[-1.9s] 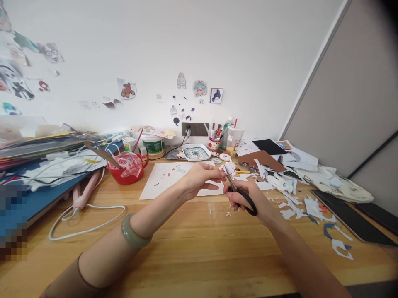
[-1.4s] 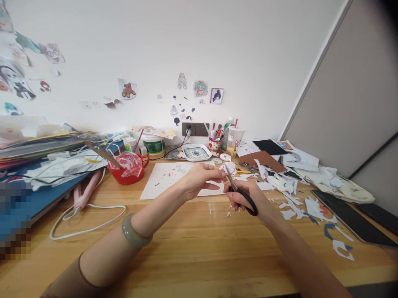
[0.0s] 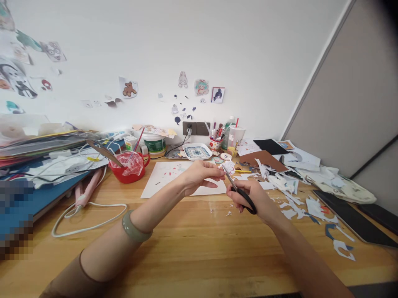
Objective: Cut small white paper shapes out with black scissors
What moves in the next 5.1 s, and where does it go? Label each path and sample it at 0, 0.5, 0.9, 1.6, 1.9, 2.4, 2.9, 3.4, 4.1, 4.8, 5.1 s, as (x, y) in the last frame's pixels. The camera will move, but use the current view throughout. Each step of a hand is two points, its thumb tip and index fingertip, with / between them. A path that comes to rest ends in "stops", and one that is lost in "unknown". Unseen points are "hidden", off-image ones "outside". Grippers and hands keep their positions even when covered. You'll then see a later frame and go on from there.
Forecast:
black-handled scissors: (239, 192) (235, 193) (240, 188) (254, 206) (257, 206) (248, 211) (248, 207) (251, 200) (240, 187) (243, 184) (243, 182)
small white printed paper piece: (228, 167) (223, 171) (228, 169) (237, 189) (236, 188) (228, 198) (229, 197) (226, 202) (223, 201) stops
left hand: (226, 173)/(223, 176) (222, 177)/(219, 179) (222, 179)/(221, 181) (219, 175)/(217, 177) (221, 179)/(219, 181) (226, 192)/(224, 193) (227, 196)/(226, 196) (224, 203)/(223, 203) (231, 196)/(229, 197) (232, 192)/(231, 193) (232, 190)/(231, 190)
right hand: (227, 192)/(230, 198) (227, 195)/(227, 200) (230, 190)/(237, 200) (247, 211)/(253, 215) (248, 213)/(249, 213) (244, 224)/(244, 214) (249, 219)/(244, 208) (251, 208)/(250, 202) (233, 193)/(232, 181) (234, 187)/(235, 178) (233, 186)/(236, 177)

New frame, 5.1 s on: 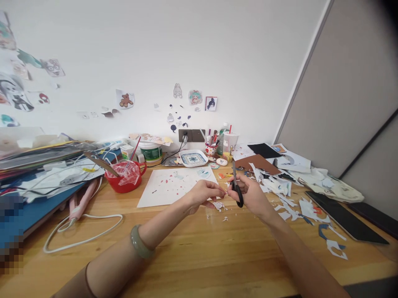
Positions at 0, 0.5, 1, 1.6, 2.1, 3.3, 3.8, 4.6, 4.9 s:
black-handled scissors: (236, 187) (239, 186) (234, 195) stops
tiny pink paper cutout: hidden (224, 184) (221, 177) stops
left hand: (226, 195)/(225, 195) (224, 185)/(224, 187) (223, 179)/(223, 182) stops
right hand: (227, 191)/(230, 182) (229, 186)/(231, 182) (223, 198)/(224, 194) (223, 197)/(223, 192) (223, 198)/(223, 192) (223, 197)/(224, 195) stops

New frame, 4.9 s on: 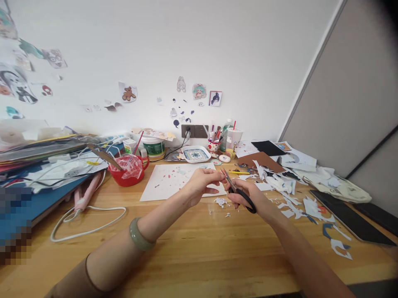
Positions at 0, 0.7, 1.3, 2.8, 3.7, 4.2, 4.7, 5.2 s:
left hand: (226, 175)/(227, 179) (226, 175)/(226, 179) (227, 176)/(226, 179) (226, 176)/(226, 178) (225, 176)/(224, 178) (225, 175)/(225, 178) (225, 175)/(225, 177) (189, 172)/(187, 175)
right hand: (227, 195)/(228, 192) (227, 195)/(229, 193) (227, 193)/(228, 192) (227, 193)/(229, 193) (227, 193)/(230, 195) (227, 193)/(230, 195) (227, 193)/(230, 196) (229, 185)/(231, 189)

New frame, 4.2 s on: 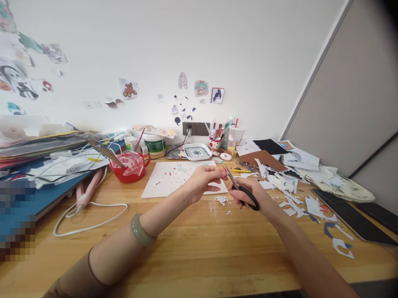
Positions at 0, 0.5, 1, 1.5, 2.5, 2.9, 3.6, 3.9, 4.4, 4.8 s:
black-handled scissors: (241, 189) (240, 189) (242, 184) (241, 185) (242, 184) (242, 184) (245, 180) (245, 179) (238, 182) (234, 189)
small white printed paper piece: (221, 199) (221, 199) (221, 199) (221, 199) (221, 199) (221, 199) (224, 198) (223, 200) (225, 198) (225, 191)
left hand: (227, 173)/(227, 176) (227, 173)/(227, 175) (190, 170)/(189, 172) (175, 188)/(173, 187) (174, 186)/(174, 185) (176, 185)/(175, 184) (223, 199)/(226, 197) (223, 201)/(226, 196) (225, 197)/(227, 197) (225, 185)/(224, 186)
right hand: (229, 191)/(232, 193) (229, 191)/(231, 194) (231, 183)/(233, 186) (231, 185)/(232, 188) (231, 184)/(233, 186) (231, 184)/(233, 185) (235, 179)/(235, 181) (235, 178)/(235, 182) (229, 185)/(231, 181) (224, 192)/(226, 182)

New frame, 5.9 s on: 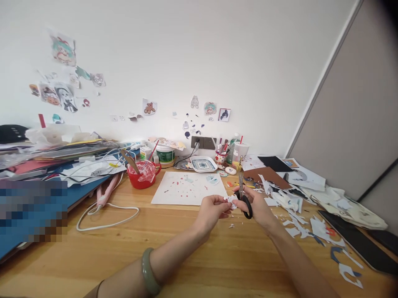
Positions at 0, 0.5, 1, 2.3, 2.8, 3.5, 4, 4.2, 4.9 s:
black-handled scissors: (243, 197) (247, 195) (246, 196) (239, 208) stops
small white printed paper piece: (231, 202) (231, 199) (231, 200) (226, 197) (225, 196) (225, 196) (222, 198) stops
left hand: (236, 203)/(231, 205) (231, 201)/(227, 200) (229, 198)/(227, 200) (226, 192)/(224, 194) stops
right hand: (233, 201)/(235, 192) (237, 198)/(238, 190) (236, 200)/(238, 190) (229, 211)/(233, 217) (228, 211)/(232, 216) (229, 210)/(230, 215) (229, 211)/(228, 212) stops

